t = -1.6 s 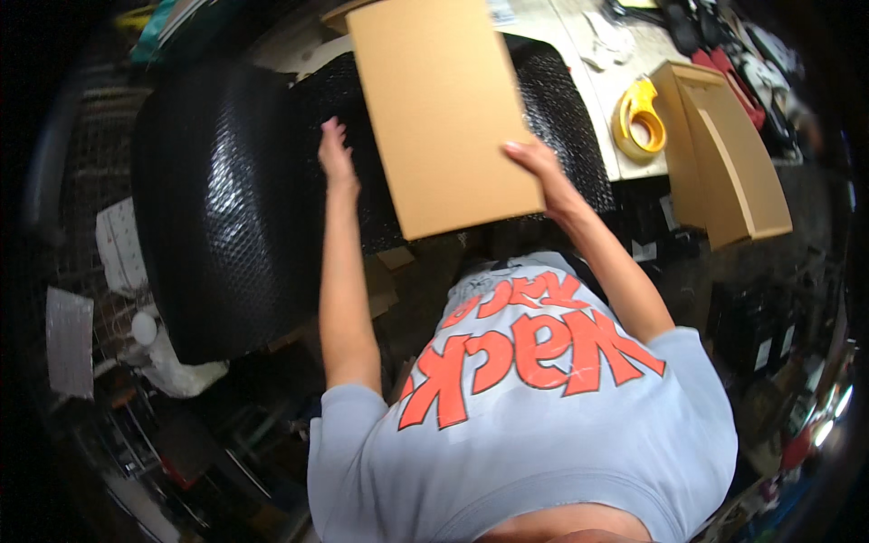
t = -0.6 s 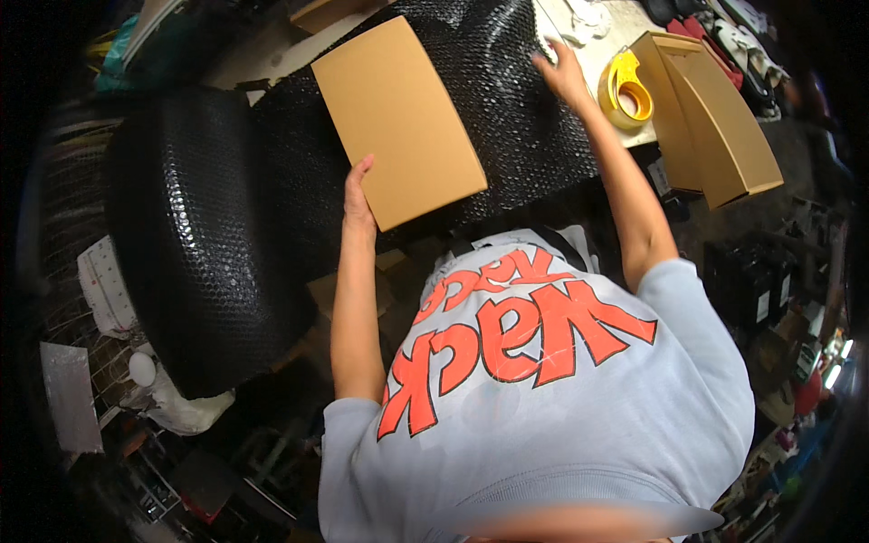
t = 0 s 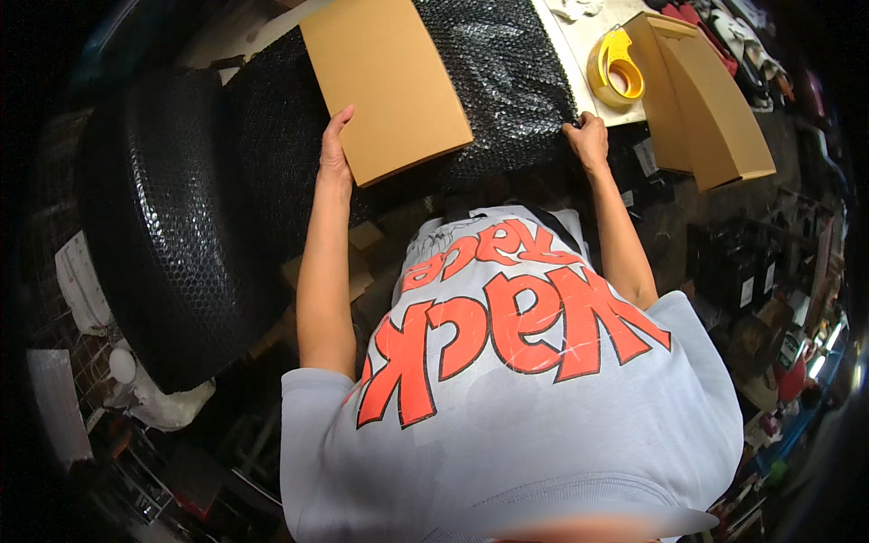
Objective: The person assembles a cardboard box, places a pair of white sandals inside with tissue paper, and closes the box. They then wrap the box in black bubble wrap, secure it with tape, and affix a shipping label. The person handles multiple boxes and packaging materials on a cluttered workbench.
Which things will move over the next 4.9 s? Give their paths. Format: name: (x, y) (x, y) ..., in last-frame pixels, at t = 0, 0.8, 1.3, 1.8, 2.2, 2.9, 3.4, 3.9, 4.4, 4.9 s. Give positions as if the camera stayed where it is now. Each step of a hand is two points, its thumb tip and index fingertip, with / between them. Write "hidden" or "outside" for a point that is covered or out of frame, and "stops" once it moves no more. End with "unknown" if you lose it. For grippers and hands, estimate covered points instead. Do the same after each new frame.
closed brown cardboard shoe box: (386, 84) (381, 83) (381, 83) (375, 90) (405, 82) (454, 62) (466, 53) stops
black bubble wrap sheet: (496, 92) (415, 69) (427, 72) (424, 92) (445, 62) (372, 114) (372, 130) stops
large roll of black bubble wrap: (174, 224) (174, 224) (174, 224) (174, 224) (174, 224) (187, 225) (181, 225) (183, 220) (191, 236) (197, 233)
black scissors: hidden hidden hidden hidden hidden hidden (235, 63) (229, 34) (334, 100) (347, 116)
left hand: (349, 107)/(366, 102) (365, 100)/(348, 99) (402, 99)/(319, 83) (393, 105)/(311, 103) (407, 117)/(379, 99) (204, 199)/(138, 198) (189, 216)/(122, 225) (192, 216)/(125, 225) (225, 211)/(173, 202) (343, 215)/(354, 211)
right hand: (565, 125)/(579, 126) (428, 178)/(415, 142) (413, 184)/(427, 153) (327, 16)/(337, 6) (362, 74)/(395, 23) (392, 49)/(433, 5) (263, 61)/(262, 56) (245, 44)/(242, 36) (360, 111)/(361, 103) (358, 134)/(375, 125)

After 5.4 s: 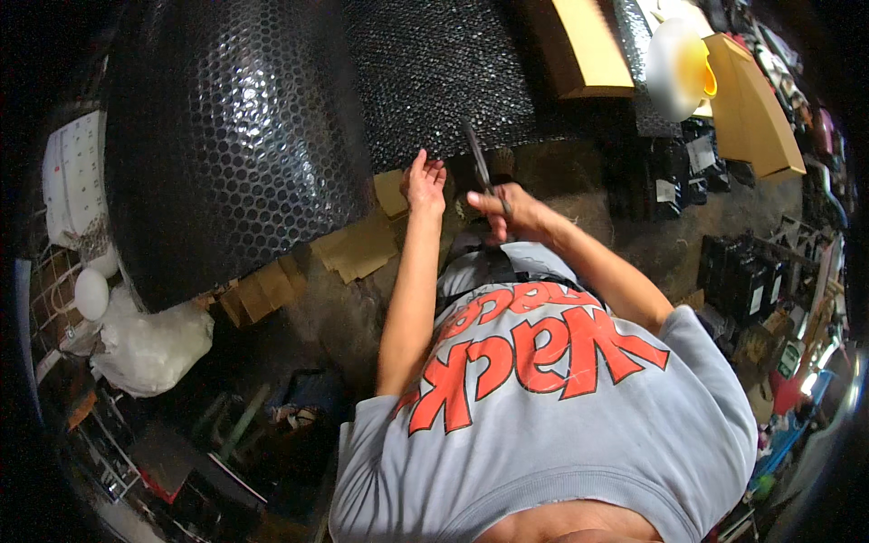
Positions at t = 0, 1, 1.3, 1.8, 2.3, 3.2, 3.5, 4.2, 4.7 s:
closed brown cardboard shoe box: (584, 43) (584, 43) (584, 43) (584, 43) (584, 43) (584, 43) (584, 43) (535, 34) (531, 47)
black bubble wrap sheet: (475, 75) (485, 61) (479, 60) (485, 61) (485, 63) (555, 18) (582, 35) (529, 37) (530, 48)
black scissors: (483, 174) (432, 164) (423, 112) outside outside outside stops
left hand: (421, 150)/(422, 156) (416, 150)/(430, 152) (418, 162)/(439, 157) (420, 177)/(431, 182) (457, 161)/(455, 177) (626, 50)/outside (592, 26)/outside (620, 91)/(595, 17) (581, 100)/(582, 46)
right hand: (468, 195)/(491, 218) (428, 185)/(440, 213) (415, 132)/(428, 160) outside/(382, 10) outside (594, 13)/(600, 24) (611, 19)/outside outside (581, 37)/(563, 7)

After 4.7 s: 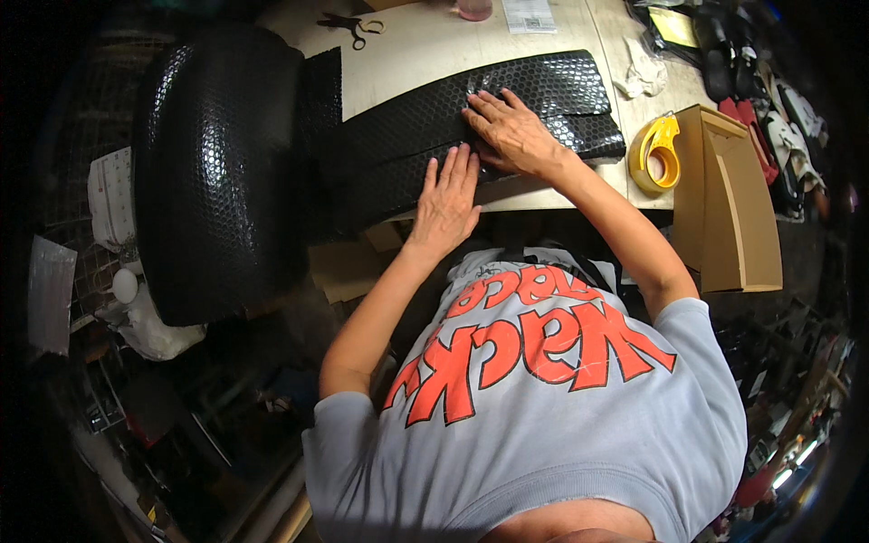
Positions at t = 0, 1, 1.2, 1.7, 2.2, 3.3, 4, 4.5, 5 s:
closed brown cardboard shoe box: (464, 136) (469, 137) (485, 135) (499, 129) (485, 134) (517, 116) (536, 178) (517, 144) (493, 107)
black bubble wrap sheet: (464, 136) (467, 135) (485, 132) (501, 127) (485, 132) (518, 115) (539, 178) (519, 144) (495, 107)
yellow tape dispenser with tape roll: (656, 155) (656, 155) (656, 155) (652, 151) (660, 151) (570, 230) (594, 275) (599, 256) (535, 119)
left hand: (474, 206)/(474, 154) (472, 202)/(470, 140) (470, 201)/(469, 140) (470, 195)/(481, 135) (476, 190)/(487, 132) (518, 168)/(511, 111) (520, 179)/(524, 149) (487, 110)/(487, 112) (514, 165)/(487, 101)
right hand: (485, 138)/(467, 106) (477, 179)/(488, 134) (493, 170)/(492, 145) (671, 111)/(672, 114) (657, 144)/(672, 148) (585, 238)/(582, 229) (611, 303)/(602, 292) (616, 278)/(612, 260) (531, 116)/(537, 131)

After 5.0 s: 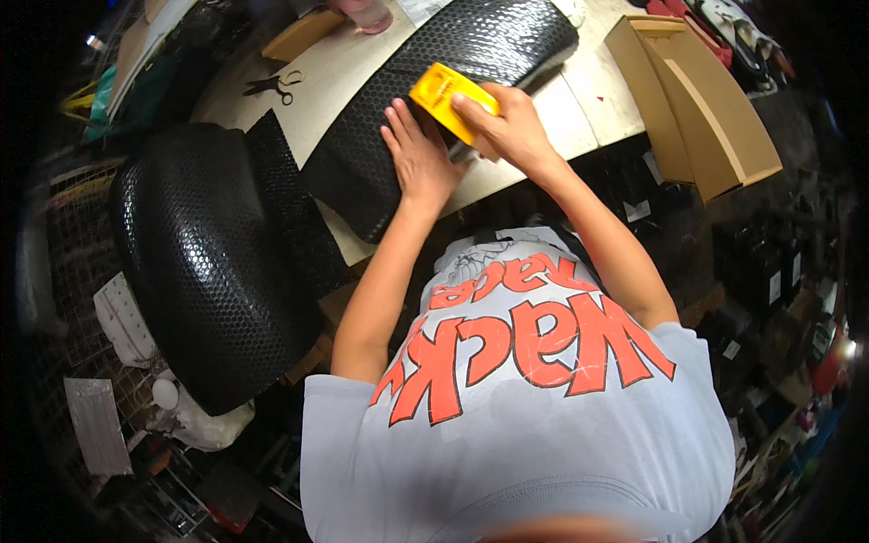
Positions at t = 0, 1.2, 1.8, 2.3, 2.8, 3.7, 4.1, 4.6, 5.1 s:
closed brown cardboard shoe box: (428, 106) (447, 93) (434, 87) (445, 66) (418, 121) (435, 104) (428, 68) (413, 62) (380, 104)
black bubble wrap sheet: (428, 106) (444, 95) (436, 88) outside (424, 94) (440, 102) (424, 75) (421, 67) (399, 100)
yellow tape dispenser with tape roll: (455, 105) (506, 143) (615, 107) (619, 102) (619, 102) (619, 102) (619, 102) (612, 76) (390, 5)
left hand: (471, 152)/(418, 104) (470, 97)/(423, 38) (476, 103)/(422, 32) (423, 183)/(354, 94) (446, 215)/(415, 128) (374, 157)/(383, 121) (417, 159)/(398, 101) (441, 151)/(417, 97) (462, 155)/(442, 104)
right hand: (457, 101)/(473, 112) (498, 149)/(525, 164) (588, 119)/(606, 116) (506, 139)/(505, 69) (535, 175)/(487, 108) (496, 188)/(437, 116) (585, 75)/(612, 53) (605, 54)/(630, 40) outside

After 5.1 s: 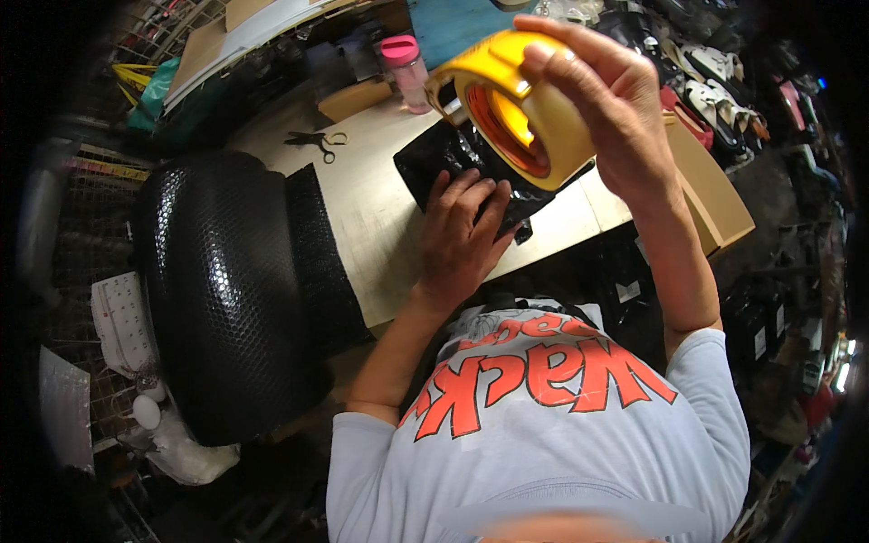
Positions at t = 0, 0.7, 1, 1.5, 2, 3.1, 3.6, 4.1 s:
closed brown cardboard shoe box: (468, 176) (476, 136) (467, 132) (440, 120) (416, 141) (474, 219) stops
black bubble wrap sheet: (468, 176) (479, 136) (468, 132) (440, 119) (416, 141) (475, 214) (482, 212) (482, 214)
yellow tape dispenser with tape roll: (516, 109) (555, 240) (532, 213) (494, 195) (458, 189) (449, 148) stops
left hand: (508, 229)/(506, 185) (484, 187)/(463, 118) (492, 86)/(443, 58) (488, 156)/(417, 64) (435, 170)/(355, 81) (499, 282)/(472, 268) (495, 266)/(494, 247) (503, 278)/(476, 243)
right hand: (534, 56)/(514, 31) (586, 289)/(599, 229) (556, 258)/(568, 205) (530, 236)/(528, 194) (514, 147)/(489, 155) (535, 237)/(538, 239) (546, 294)/(545, 272) (534, 287)/(538, 295)

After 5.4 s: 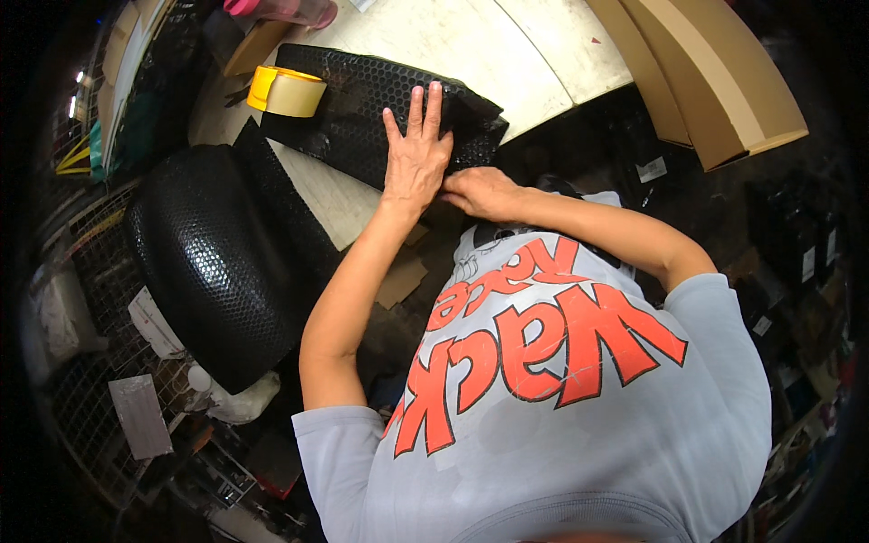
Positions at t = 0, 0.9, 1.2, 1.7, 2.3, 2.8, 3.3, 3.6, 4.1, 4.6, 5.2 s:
closed brown cardboard shoe box: (380, 119) (375, 113) (374, 112) (364, 112) (358, 109) (345, 111) (352, 109) (349, 91) (374, 82) (343, 95) (348, 98)
black bubble wrap sheet: (380, 119) (375, 113) (374, 112) (365, 111) (360, 108) (345, 111) (351, 109) (347, 92) (370, 84) (341, 96) (346, 100)
yellow tape dispenser with tape roll: (287, 91) (287, 91) (287, 91) (281, 91) (283, 88) (286, 81) (294, 84) (459, 147) (473, 128) (469, 159) (531, 194)
left hand: (445, 147)/(446, 134) (436, 138)/(455, 92) (442, 131)/(462, 104) (463, 135)/(464, 121) (467, 157)/(452, 102) (406, 153)/(375, 132) (429, 154)/(375, 129) (417, 148)/(359, 115) (410, 126)/(336, 71) (404, 138)/(372, 105) (405, 146)/(361, 99)
right hand: (448, 201)/(456, 197) (465, 102)/(471, 97) (468, 152)/(463, 137) (475, 118)/(484, 118) (453, 118)/(454, 122) (439, 140)/(462, 137) (260, 92)/(282, 76) (455, 166)/(450, 107) (489, 171)/(484, 81) (452, 167)/(468, 129) (535, 199)/(538, 163)

